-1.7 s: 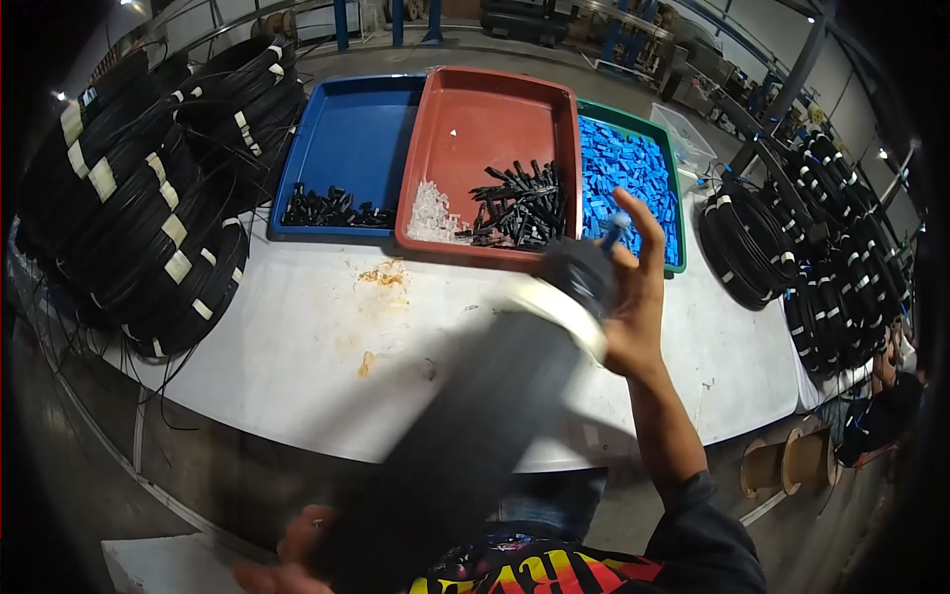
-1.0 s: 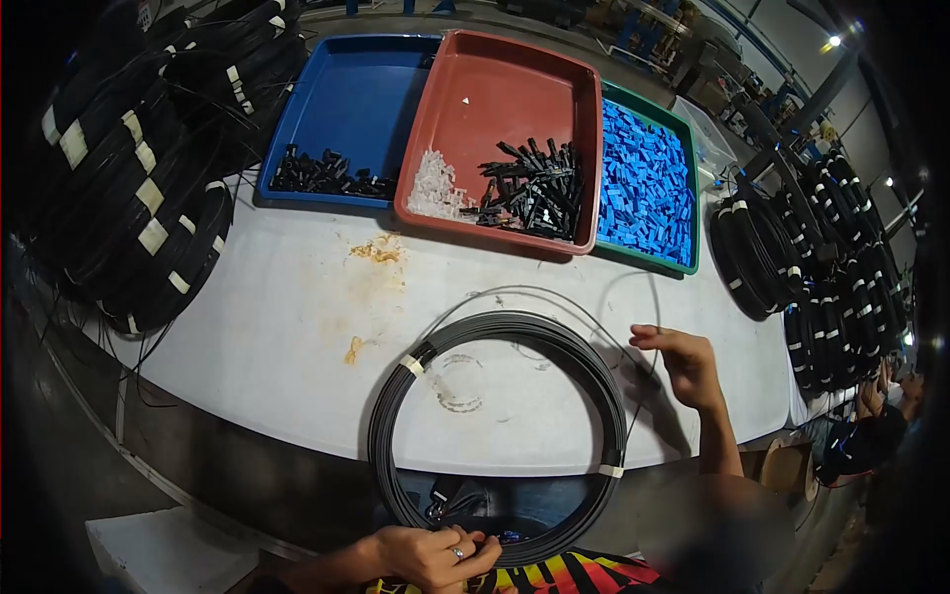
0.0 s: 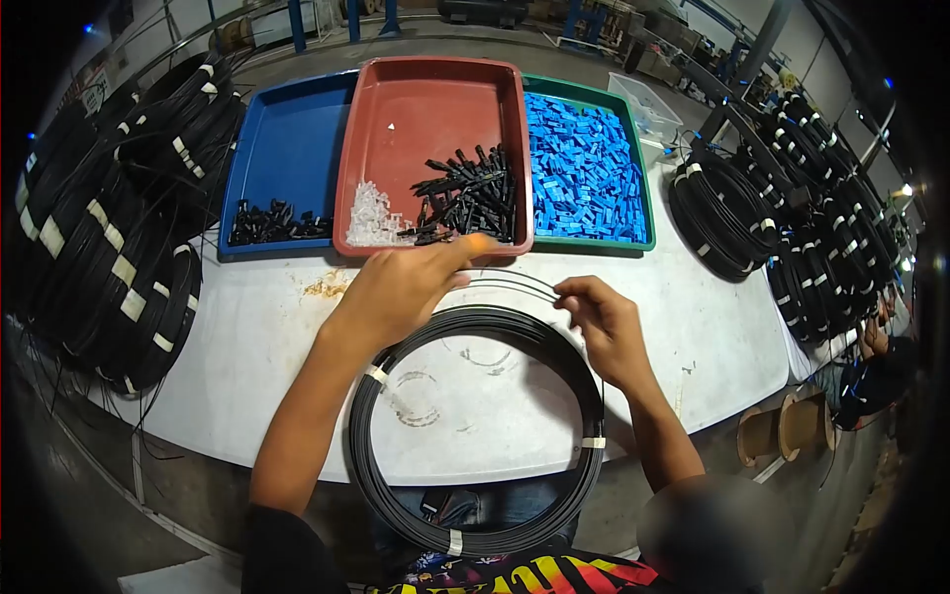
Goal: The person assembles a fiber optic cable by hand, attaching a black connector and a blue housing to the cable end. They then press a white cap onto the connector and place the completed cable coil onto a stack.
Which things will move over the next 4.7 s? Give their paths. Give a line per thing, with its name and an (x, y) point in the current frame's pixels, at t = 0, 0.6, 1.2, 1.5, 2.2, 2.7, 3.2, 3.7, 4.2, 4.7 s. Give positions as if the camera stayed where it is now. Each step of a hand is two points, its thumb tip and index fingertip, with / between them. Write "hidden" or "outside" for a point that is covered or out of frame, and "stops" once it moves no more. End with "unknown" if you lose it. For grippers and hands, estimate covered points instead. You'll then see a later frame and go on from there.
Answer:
taped black cable coil: (477, 431) (476, 429) (488, 424) (483, 422) (697, 292) (744, 197) (729, 203) stops
left hand: (463, 280)/(475, 253) (395, 339)/(423, 318) (392, 427)/(368, 369) (399, 420)/(362, 368) (618, 230)/(611, 184) (704, 151)/(700, 132) (696, 155)/(693, 138) (701, 151)/(700, 133) (703, 152)/(702, 135) (744, 142)/(735, 119)
right hand: (567, 299)/(557, 292) (596, 355)/(601, 350) (572, 443)/(605, 389) (582, 439)/(600, 385) (783, 314)/(791, 288) (791, 214)/(796, 206) (772, 220)/(777, 214) (776, 221)/(780, 211) (776, 222)/(779, 214) (790, 211)/(802, 212)

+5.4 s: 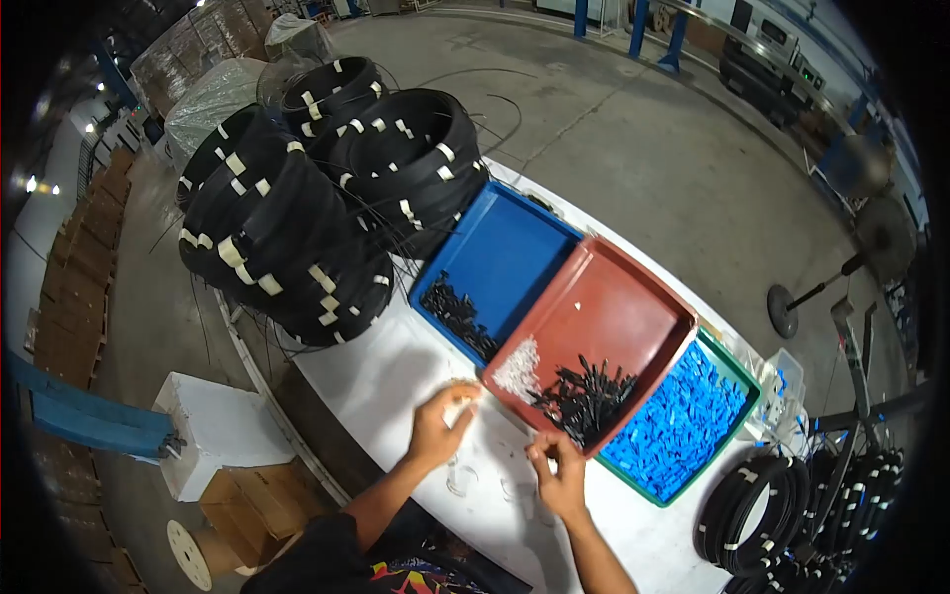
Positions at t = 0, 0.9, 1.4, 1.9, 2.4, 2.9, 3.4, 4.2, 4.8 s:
taped black cable coil: (407, 137) (381, 131) (430, 238) (469, 515) (470, 524) (479, 510) (468, 518) (466, 488) (465, 464)
left hand: (473, 408)/(476, 393) (376, 151)/(349, 159) (318, 281)/(333, 249) (411, 529)/(397, 490) (430, 518)/(426, 485) (469, 428)/(466, 397) (483, 459)/(493, 447) (523, 480)/(535, 468) (440, 305)/(443, 300)
right hand: (532, 449)/(537, 441) (457, 139)/(473, 106) (558, 264)/(580, 201) (544, 526)/(555, 499) (532, 538)/(548, 518) (549, 520)/(567, 511) (567, 505)/(580, 505) (557, 441)/(558, 445) (524, 452)/(531, 452)

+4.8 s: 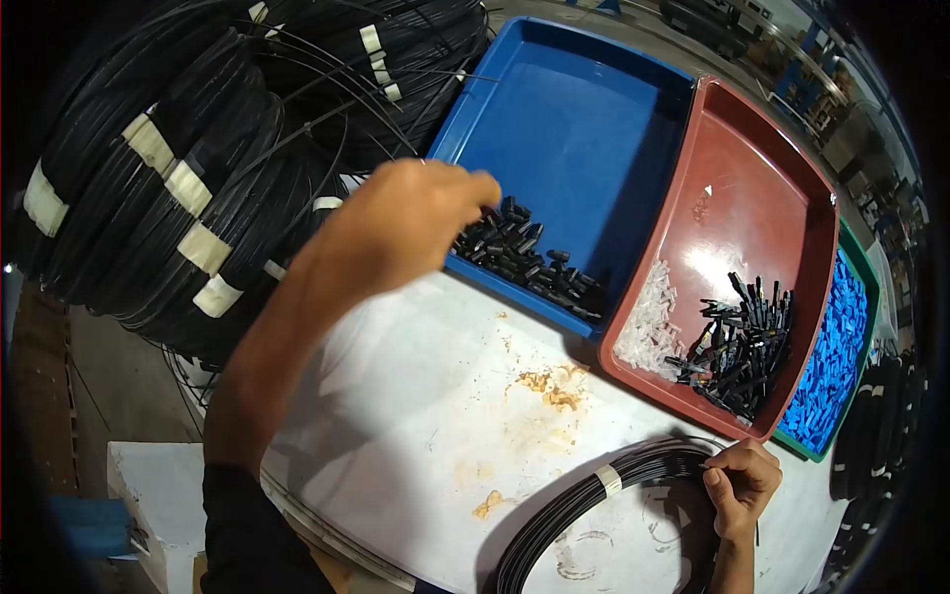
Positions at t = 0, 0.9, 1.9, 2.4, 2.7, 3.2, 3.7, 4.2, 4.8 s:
taped black cable coil: (612, 542) (616, 541) (634, 578) (637, 581) (627, 567) (619, 546) (619, 544) (628, 554) (636, 572)
small black connector boot: hidden (504, 197) (754, 455) (741, 481) (712, 442) hidden hidden hidden hidden
small black connector boot: hidden hidden hidden hidden hidden hidden (540, 235) (591, 224) (758, 453)
left hand: (478, 210)/(484, 198) (495, 198)/(502, 180) (747, 459)/(754, 444) (731, 485)/(740, 473) (701, 448)/(709, 437) (499, 204)/(520, 190) (536, 242)/(520, 233) (585, 232)/(577, 219) (747, 459)/(761, 442)
right hand: (706, 471)/(710, 465) (709, 464)/(712, 458) (759, 461)/(755, 459) (743, 488)/(744, 484) (730, 486)/(731, 483) (733, 480)/(731, 478) (728, 480)/(728, 474) (726, 482)/(726, 477) (765, 458)/(757, 455)

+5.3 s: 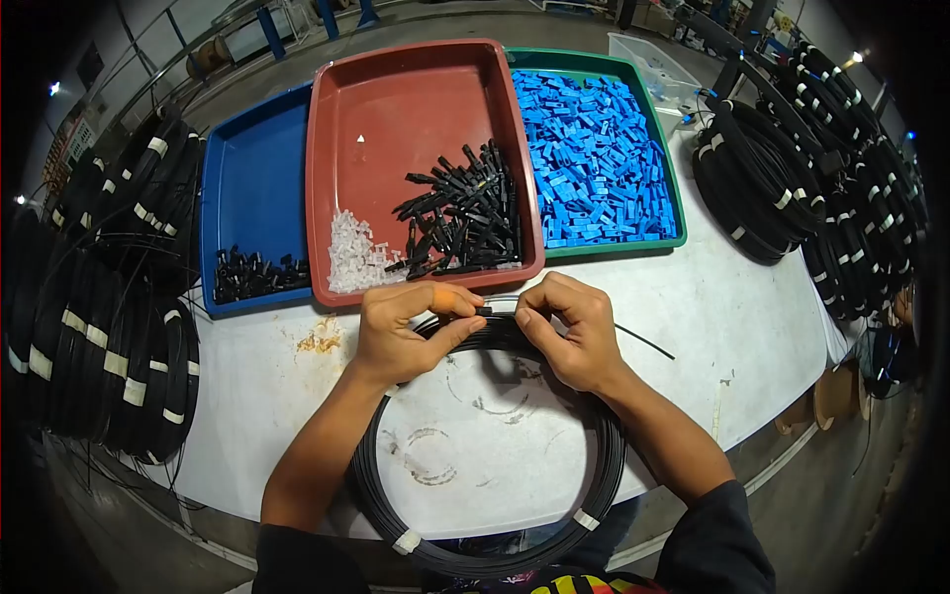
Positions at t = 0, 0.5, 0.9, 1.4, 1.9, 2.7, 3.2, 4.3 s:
taped black cable coil: (487, 445) (484, 448) (483, 448) (477, 449) (473, 442) (478, 440) (477, 425) (481, 458)
small black connector boot: (484, 310) (484, 320) (495, 326) (487, 327) (485, 344) hidden hidden hidden
long black connector: hidden hidden hidden hidden hidden hidden (445, 230) (473, 328)
left hand: (479, 321)/(470, 312) (474, 330)/(467, 323) (485, 339)/(477, 330) (479, 337)/(471, 330) (474, 346)/(465, 346) (419, 238)/(416, 218) (436, 248)/(440, 217) (465, 326)/(452, 320)
right hand: (524, 311)/(529, 313) (518, 320)/(523, 319) (509, 329)/(512, 324) (502, 340)/(490, 320) (502, 358)/(489, 336) (498, 347)/(495, 332) stops

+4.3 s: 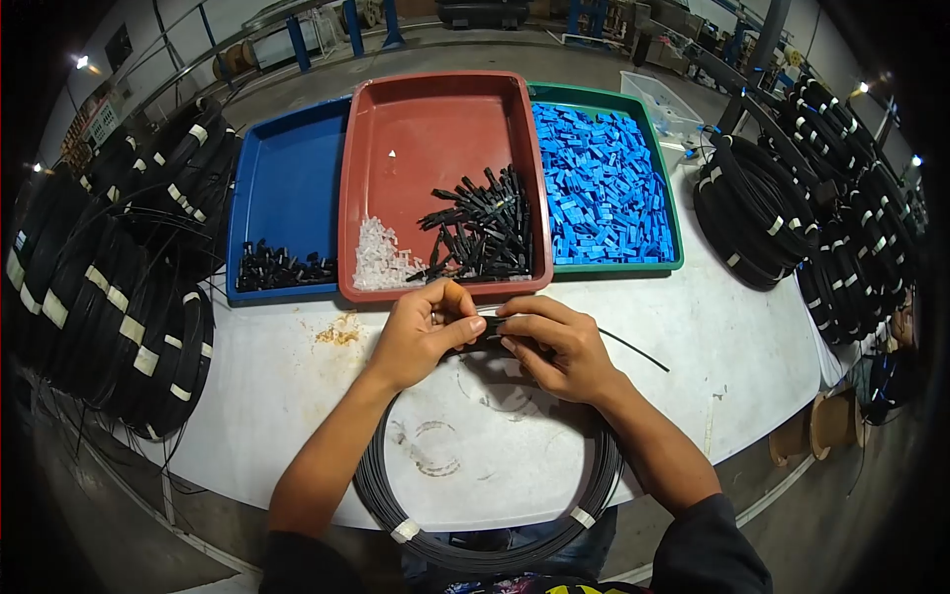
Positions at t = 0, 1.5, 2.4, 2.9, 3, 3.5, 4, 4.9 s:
long black connector: (487, 325) (473, 328) (484, 334) (489, 340) (490, 339) (469, 333) (482, 340) (482, 343)
left hand: (481, 322)/(469, 317) (478, 337)/(460, 315) (468, 333)/(466, 318) (476, 341)/(470, 340) (477, 342)/(472, 343) (472, 350)/(477, 316) (480, 350)/(478, 333) (483, 347)/(483, 336)

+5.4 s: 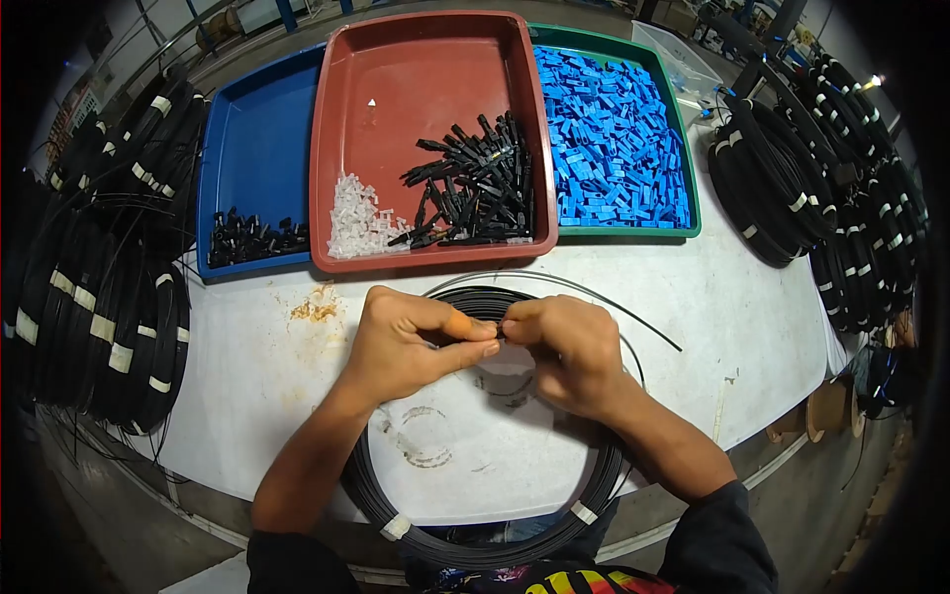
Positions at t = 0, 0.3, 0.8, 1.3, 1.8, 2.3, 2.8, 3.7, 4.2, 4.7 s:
taped black cable coil: (482, 428) (483, 430) (484, 430) (479, 428) (477, 429) (477, 430) (483, 431) (481, 431) (467, 419) (449, 398)
left hand: (486, 345)/(483, 330) (489, 339)/(480, 320) (485, 341)/(475, 322) (484, 342)/(475, 332) (489, 343)/(484, 328) (486, 342)/(480, 319) (468, 324)/(468, 284) (467, 333)/(469, 300) (358, 231)/(364, 215) (354, 226)/(365, 223)
right hand: (522, 340)/(515, 330) (507, 332)/(510, 317) (524, 337)/(510, 318) (512, 333)/(509, 321) (514, 338)/(508, 322) (521, 341)/(495, 315) (551, 339)/(501, 315) (536, 342)/(492, 324) (533, 353)/(490, 324) (531, 348)/(500, 325)

